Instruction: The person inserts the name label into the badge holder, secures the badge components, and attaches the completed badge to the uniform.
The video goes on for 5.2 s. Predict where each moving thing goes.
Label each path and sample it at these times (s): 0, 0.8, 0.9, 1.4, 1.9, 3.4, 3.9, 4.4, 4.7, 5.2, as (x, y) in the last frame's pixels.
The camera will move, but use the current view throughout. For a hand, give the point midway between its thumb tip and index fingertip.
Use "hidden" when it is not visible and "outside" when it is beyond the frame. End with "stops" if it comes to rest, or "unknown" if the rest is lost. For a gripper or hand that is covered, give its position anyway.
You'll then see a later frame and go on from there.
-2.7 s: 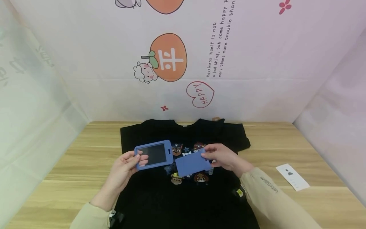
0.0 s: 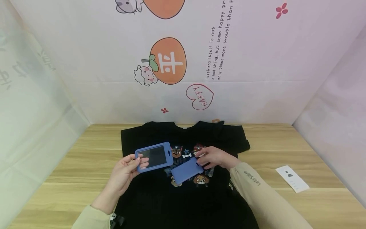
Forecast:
blue badge holder frame with clear window: (154, 157) (156, 157) (157, 157) (160, 156) (166, 156) (179, 160) (181, 161) stops
left hand: (146, 157) (148, 157) (148, 157) (152, 156) (158, 155) (171, 158) (173, 160) stops
right hand: (200, 159) (206, 155) (209, 155) (228, 151) (247, 154) (305, 167) unknown

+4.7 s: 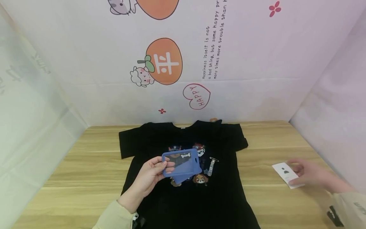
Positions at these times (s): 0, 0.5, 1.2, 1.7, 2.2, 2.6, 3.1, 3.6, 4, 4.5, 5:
blue badge holder frame with clear window: (181, 163) (181, 163) (181, 164) (181, 164) (182, 164) (183, 163) (183, 162) (186, 163) (188, 164) stops
white printed name card: (288, 175) (285, 174) (279, 172) (271, 169) (263, 168) (255, 165) (242, 159) (229, 152) (216, 155) (201, 163) (199, 168)
left hand: (172, 161) (172, 161) (172, 162) (173, 162) (174, 162) (174, 161) (174, 160) (177, 161) (179, 162) (181, 163) (183, 163)
right hand: (294, 172) (290, 173) (286, 171) (279, 168) (271, 168) (263, 164) (250, 159) (239, 153) (226, 156) (215, 168) (207, 180)

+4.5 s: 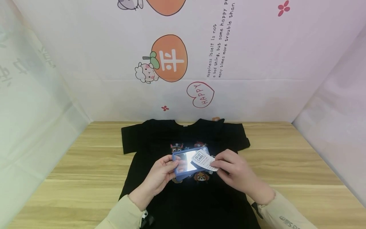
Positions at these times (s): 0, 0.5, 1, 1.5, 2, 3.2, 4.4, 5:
blue badge holder frame with clear window: (192, 162) (192, 162) (193, 163) (195, 164) (196, 165) (198, 163) stops
white printed name card: (205, 161) (203, 166) (203, 167) (206, 172) (211, 172) (217, 158) (206, 161) (200, 164)
left hand: (184, 161) (185, 161) (186, 162) (188, 163) (188, 162) (188, 160) (191, 161) (191, 162)
right hand: (217, 167) (209, 178) (208, 172) (206, 170) (208, 163) (224, 151) (212, 155) (206, 157)

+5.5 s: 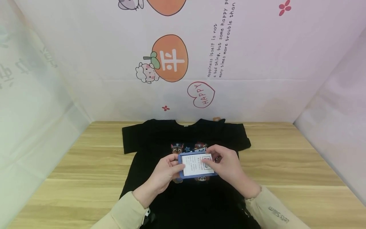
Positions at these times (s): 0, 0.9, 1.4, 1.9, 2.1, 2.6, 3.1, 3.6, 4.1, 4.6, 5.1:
blue badge holder frame with clear window: (198, 165) (197, 166) (193, 167) (185, 168) (176, 164) (160, 162) (152, 164) (152, 164) (154, 164) stops
white printed name card: (198, 165) (196, 166) (191, 167) (183, 168) (174, 164) (158, 162) (150, 164) (149, 164) (151, 164) stops
left hand: (189, 162) (188, 163) (185, 163) (177, 163) (169, 161) (153, 160) (145, 160) (144, 161) (146, 161) stops
right hand: (208, 158) (207, 157) (202, 159) (201, 156) (203, 154) (203, 156) (200, 160) (197, 161) (196, 164) (197, 164) (196, 160)

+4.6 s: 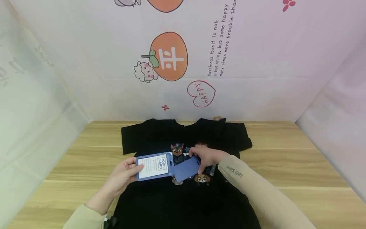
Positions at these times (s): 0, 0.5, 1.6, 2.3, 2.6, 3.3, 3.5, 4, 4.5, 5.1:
blue badge holder frame with clear window: (155, 166) (155, 167) (161, 163) (171, 161) (177, 163) (184, 165) (185, 165) (189, 166) (190, 165) (188, 163)
solid blue badge back cover: (186, 169) (187, 169) (190, 166) (201, 170) (209, 167) (222, 156) (225, 154) (224, 155) (219, 158) (219, 159)
white printed name card: (153, 166) (153, 167) (159, 163) (169, 161) (175, 163) (181, 165) (183, 165) (187, 166) (187, 165) (186, 163)
left hand: (147, 163) (147, 164) (153, 161) (164, 159) (169, 160) (176, 162) (177, 162) (181, 162) (182, 160) (180, 159)
right hand: (197, 165) (196, 161) (200, 152) (213, 157) (221, 156) (238, 147) (241, 146) (242, 147) (237, 148) (236, 149)

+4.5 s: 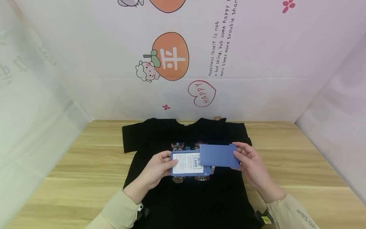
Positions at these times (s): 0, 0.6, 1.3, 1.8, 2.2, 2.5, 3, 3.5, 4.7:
solid blue badge back cover: (220, 156) (219, 158) (219, 159) (220, 160) (219, 161) (219, 162) (218, 163) (216, 164) (209, 167)
right hand: (236, 147) (236, 149) (235, 151) (236, 152) (235, 153) (235, 153) (233, 155) (231, 156) (226, 160)

